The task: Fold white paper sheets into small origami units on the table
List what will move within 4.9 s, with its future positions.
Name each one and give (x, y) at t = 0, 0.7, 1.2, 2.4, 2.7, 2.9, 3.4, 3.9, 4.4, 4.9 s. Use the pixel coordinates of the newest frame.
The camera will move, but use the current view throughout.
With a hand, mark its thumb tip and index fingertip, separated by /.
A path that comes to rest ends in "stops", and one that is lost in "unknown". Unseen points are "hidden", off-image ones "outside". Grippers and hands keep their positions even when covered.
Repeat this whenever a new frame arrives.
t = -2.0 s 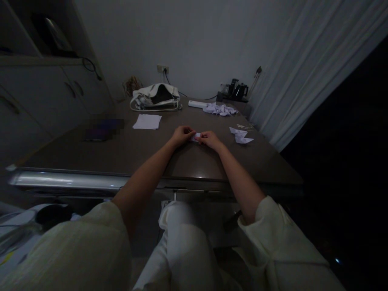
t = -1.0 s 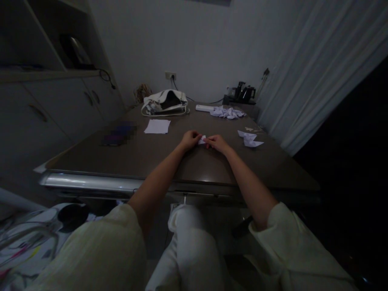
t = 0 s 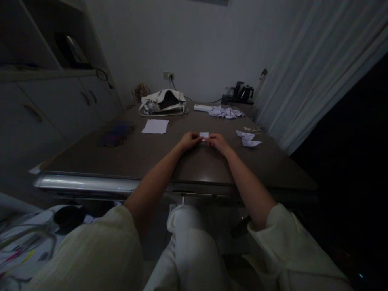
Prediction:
white folded paper boat: (204, 137) (204, 141) (204, 144) (202, 133) (201, 133) (201, 134) (203, 138) (204, 149) (205, 147) (205, 142)
left hand: (204, 138)/(201, 140) (204, 139)/(202, 139) (204, 139)/(202, 140) (204, 136)/(202, 139) (204, 135)/(202, 138) (205, 133)/(202, 140) (207, 135)/(202, 145) (207, 145)/(199, 152) (208, 142)/(199, 150) (205, 143)/(202, 147)
right hand: (203, 137)/(208, 142) (201, 138)/(207, 146) (202, 136)/(207, 144) (201, 138)/(205, 142) (201, 138)/(204, 141) (201, 139)/(205, 142) (202, 144)/(203, 146) (204, 153)/(209, 154) (204, 154)/(207, 155) (203, 147)/(207, 148)

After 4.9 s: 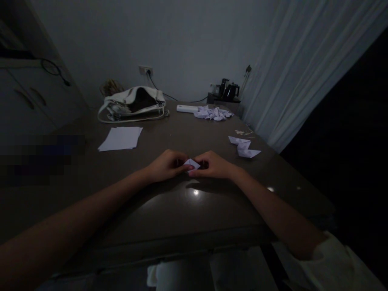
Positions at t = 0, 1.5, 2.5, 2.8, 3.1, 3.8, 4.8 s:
white folded paper boat: (192, 164) (192, 166) (192, 160) (191, 159) (193, 156) stops
left hand: (192, 168)/(187, 171) (190, 162)/(188, 161) (185, 160)/(186, 159) (184, 162)/(189, 158) (184, 163)/(190, 161) (193, 163)/(188, 162) (191, 159)/(188, 158)
right hand: (189, 175)/(195, 173) (193, 161)/(195, 161) (197, 152)/(199, 152) (198, 151)/(200, 151) (198, 149)/(202, 149) (199, 147)/(203, 147) (193, 162)/(191, 152)

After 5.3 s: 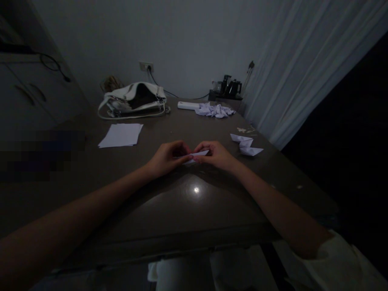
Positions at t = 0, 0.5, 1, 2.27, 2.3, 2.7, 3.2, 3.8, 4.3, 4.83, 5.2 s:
left hand: (194, 158)/(190, 156) (194, 162)/(190, 162) (195, 168)/(190, 170) (193, 157)/(188, 162) (193, 157)/(188, 162) (194, 157)/(189, 164) (192, 154)/(187, 162) (190, 150)/(184, 161) (188, 149)/(183, 160) (191, 155)/(186, 165) (190, 152)/(184, 163)
right hand: (193, 159)/(194, 155) (195, 158)/(194, 153) (193, 165)/(199, 170) (198, 149)/(202, 158) (198, 148)/(202, 158) (198, 152)/(202, 156) (199, 147)/(204, 152) (200, 148)/(204, 151) (203, 146)/(207, 149) (197, 158)/(198, 159) (200, 152)/(203, 153)

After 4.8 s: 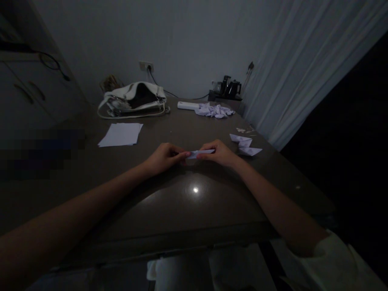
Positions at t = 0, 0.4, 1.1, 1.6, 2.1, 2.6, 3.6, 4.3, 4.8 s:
left hand: (190, 154)/(185, 164) (190, 152)/(183, 163) (187, 148)/(179, 160) (190, 152)/(186, 156) (191, 155)/(186, 159) (191, 153)/(185, 158) (192, 155)/(185, 160) (193, 157)/(186, 163) (194, 167)/(188, 169)
right hand: (196, 158)/(197, 158) (199, 152)/(202, 153) (206, 142)/(207, 141) (205, 145)/(205, 145) (201, 149)/(200, 150) (200, 150)/(200, 151) (197, 158)/(197, 160) (197, 157)/(195, 156) (192, 165)/(195, 166)

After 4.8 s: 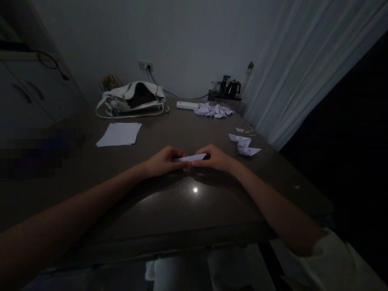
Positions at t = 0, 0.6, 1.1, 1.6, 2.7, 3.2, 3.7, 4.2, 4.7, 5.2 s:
white folded paper boat: (191, 158) (191, 151) (192, 149) (194, 148) (193, 155) (190, 154) (189, 156) (187, 153) (188, 152) (192, 152)
left hand: (193, 167)/(186, 169) (191, 156)/(183, 162) (190, 152)/(184, 158) (189, 147)/(183, 163) (191, 158)/(189, 156) (190, 162)/(194, 158) (189, 158)/(188, 160) (190, 155)/(185, 160) (189, 151)/(184, 158) (192, 156)/(189, 155)
right hand: (191, 165)/(194, 166) (197, 154)/(198, 157) (199, 144)/(201, 153) (203, 139)/(205, 151) (192, 160)/(194, 163) (187, 158)/(187, 160) (187, 158)/(191, 162) (188, 159)/(192, 162) (189, 159)/(193, 161) (189, 156)/(190, 154)

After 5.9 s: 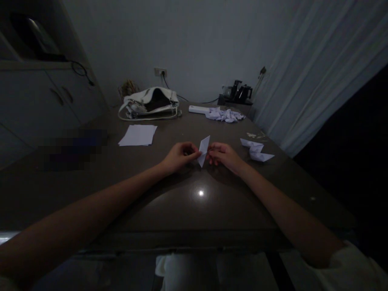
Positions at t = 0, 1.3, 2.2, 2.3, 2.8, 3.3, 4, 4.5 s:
white folded paper boat: (204, 151) (205, 150) (206, 152) (206, 152) (208, 153) (207, 154) (206, 157) (206, 160)
left hand: (204, 155)/(198, 156) (206, 157)/(202, 156) (203, 156)/(201, 153) (204, 156)/(201, 153) (204, 154)/(203, 153) (202, 154)/(202, 153) (202, 162)/(206, 157) (202, 163)/(206, 160)
right hand: (207, 154)/(205, 151) (204, 153)/(206, 154) (207, 154)/(208, 153) (207, 153)/(208, 153) (205, 156)/(205, 155) (205, 157)/(203, 155) (204, 161)/(202, 158) (204, 164)/(202, 158)

